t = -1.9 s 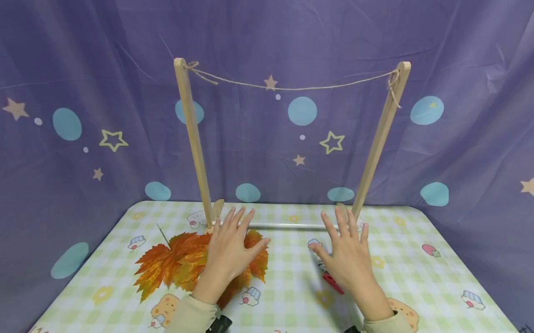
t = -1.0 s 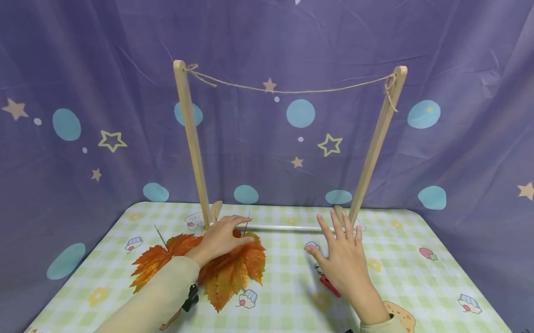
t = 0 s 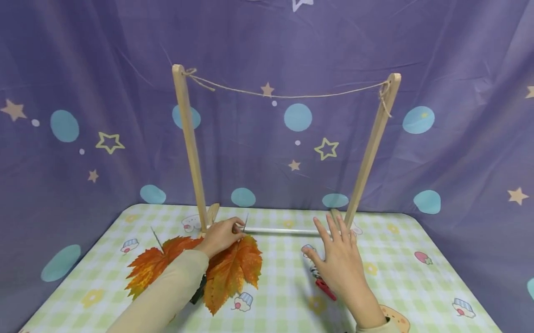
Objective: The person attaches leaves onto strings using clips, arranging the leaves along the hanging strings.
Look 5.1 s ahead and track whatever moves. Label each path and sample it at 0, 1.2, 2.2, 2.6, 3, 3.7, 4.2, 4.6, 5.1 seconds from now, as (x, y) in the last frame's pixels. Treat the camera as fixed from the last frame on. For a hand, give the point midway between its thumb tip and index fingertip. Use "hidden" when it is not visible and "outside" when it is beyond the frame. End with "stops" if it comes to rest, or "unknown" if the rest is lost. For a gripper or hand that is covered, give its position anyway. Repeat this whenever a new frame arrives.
orange maple leaf: (230, 266) (233, 263) (232, 262) (234, 262) (232, 265) (232, 262) (232, 250) (224, 230) (218, 212)
red clothespin: (325, 290) (325, 290) (325, 290) (327, 286) (327, 286) (328, 287) (328, 288) (326, 285) (322, 263)
left hand: (239, 230) (240, 224) (240, 223) (241, 225) (240, 227) (241, 224) (239, 211) (231, 189) (226, 173)
right hand: (302, 232) (299, 235) (322, 283) (327, 294) (326, 293) (327, 294) (327, 294) (326, 289) (323, 264)

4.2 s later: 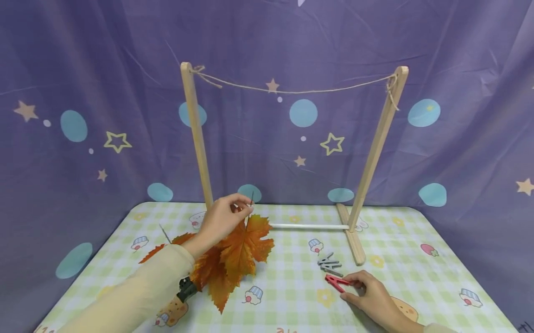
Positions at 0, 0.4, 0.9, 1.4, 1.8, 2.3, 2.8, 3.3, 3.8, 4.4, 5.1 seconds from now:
orange maple leaf: (244, 244) (239, 223) (237, 205) (234, 199) (237, 192) (235, 187) (235, 176) stops
red clothespin: (336, 281) (334, 279) (331, 257) (323, 229) (307, 202) (278, 176) (262, 145) (256, 122) (254, 103) (246, 85) (239, 78)
left hand: (247, 207) (239, 186) (234, 170) (232, 160) (235, 152) (234, 145) (231, 134) (231, 130) (229, 128) stops
right hand: (334, 288) (334, 283) (331, 258) (321, 225) (305, 197) (277, 173) (260, 139) (254, 117) (253, 97) (247, 76) (236, 67)

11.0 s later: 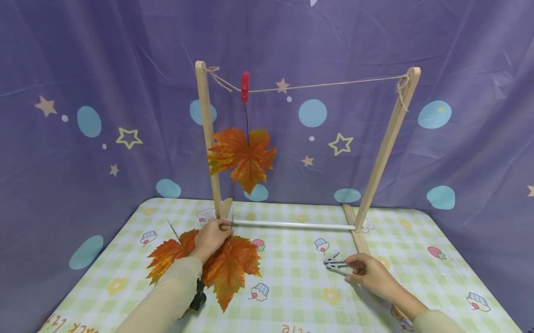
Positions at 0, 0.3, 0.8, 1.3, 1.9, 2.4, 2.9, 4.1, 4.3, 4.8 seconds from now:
orange maple leaf: (229, 265) (231, 263) (230, 262) (232, 261) (247, 258) (260, 248) (277, 226) (278, 178) (277, 175) (278, 162)
gray clothespin: (338, 267) (338, 267) (338, 267) (337, 267) (339, 268) (339, 268) (338, 269) (337, 266) (336, 263) (331, 247)
left hand: (227, 227) (228, 226) (229, 221) (231, 219) (242, 217) (255, 207) (273, 189) (271, 142) (270, 139) (271, 125)
right hand: (339, 272) (338, 272) (339, 273) (338, 273) (339, 273) (339, 273) (339, 273) (338, 267) (335, 263) (330, 242)

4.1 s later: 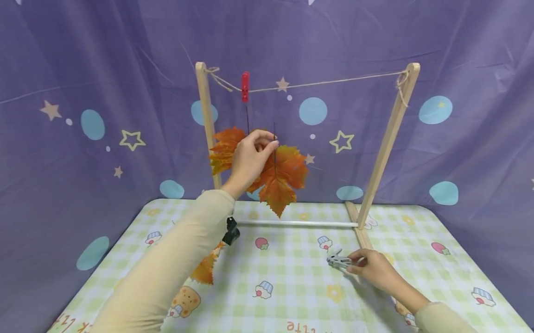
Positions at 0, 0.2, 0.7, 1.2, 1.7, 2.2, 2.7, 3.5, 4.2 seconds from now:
orange maple leaf: (279, 176) (278, 173) (278, 159) (280, 160) (284, 159) (287, 161) (288, 160) (290, 160) (287, 164)
gray clothespin: (340, 263) (338, 259) (333, 243) (334, 227) (338, 203) (333, 172) (324, 135) (311, 87) (302, 84)
left hand: (271, 141) (271, 137) (272, 124) (277, 123) (282, 121) (284, 123) (285, 121) (288, 121) (284, 128)
right hand: (341, 264) (338, 260) (332, 239) (331, 222) (338, 198) (333, 167) (326, 130) (314, 80) (304, 72)

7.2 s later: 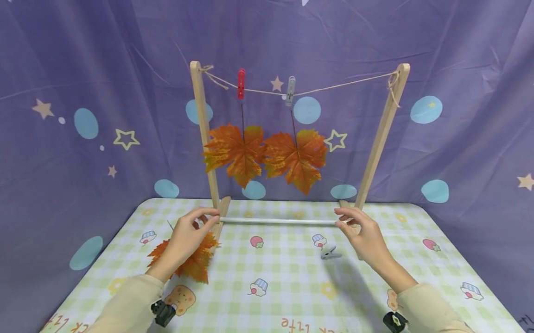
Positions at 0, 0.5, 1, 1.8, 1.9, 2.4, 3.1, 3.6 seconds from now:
orange maple leaf: (194, 258) (194, 258) (194, 258) (188, 254) (188, 254) (187, 254) (185, 255) (183, 248)
left hand: (213, 215) (192, 216) (178, 219) (169, 234) (169, 234) (167, 234) (169, 228) (167, 213)
right hand: (330, 218) (326, 237) (327, 248) stops

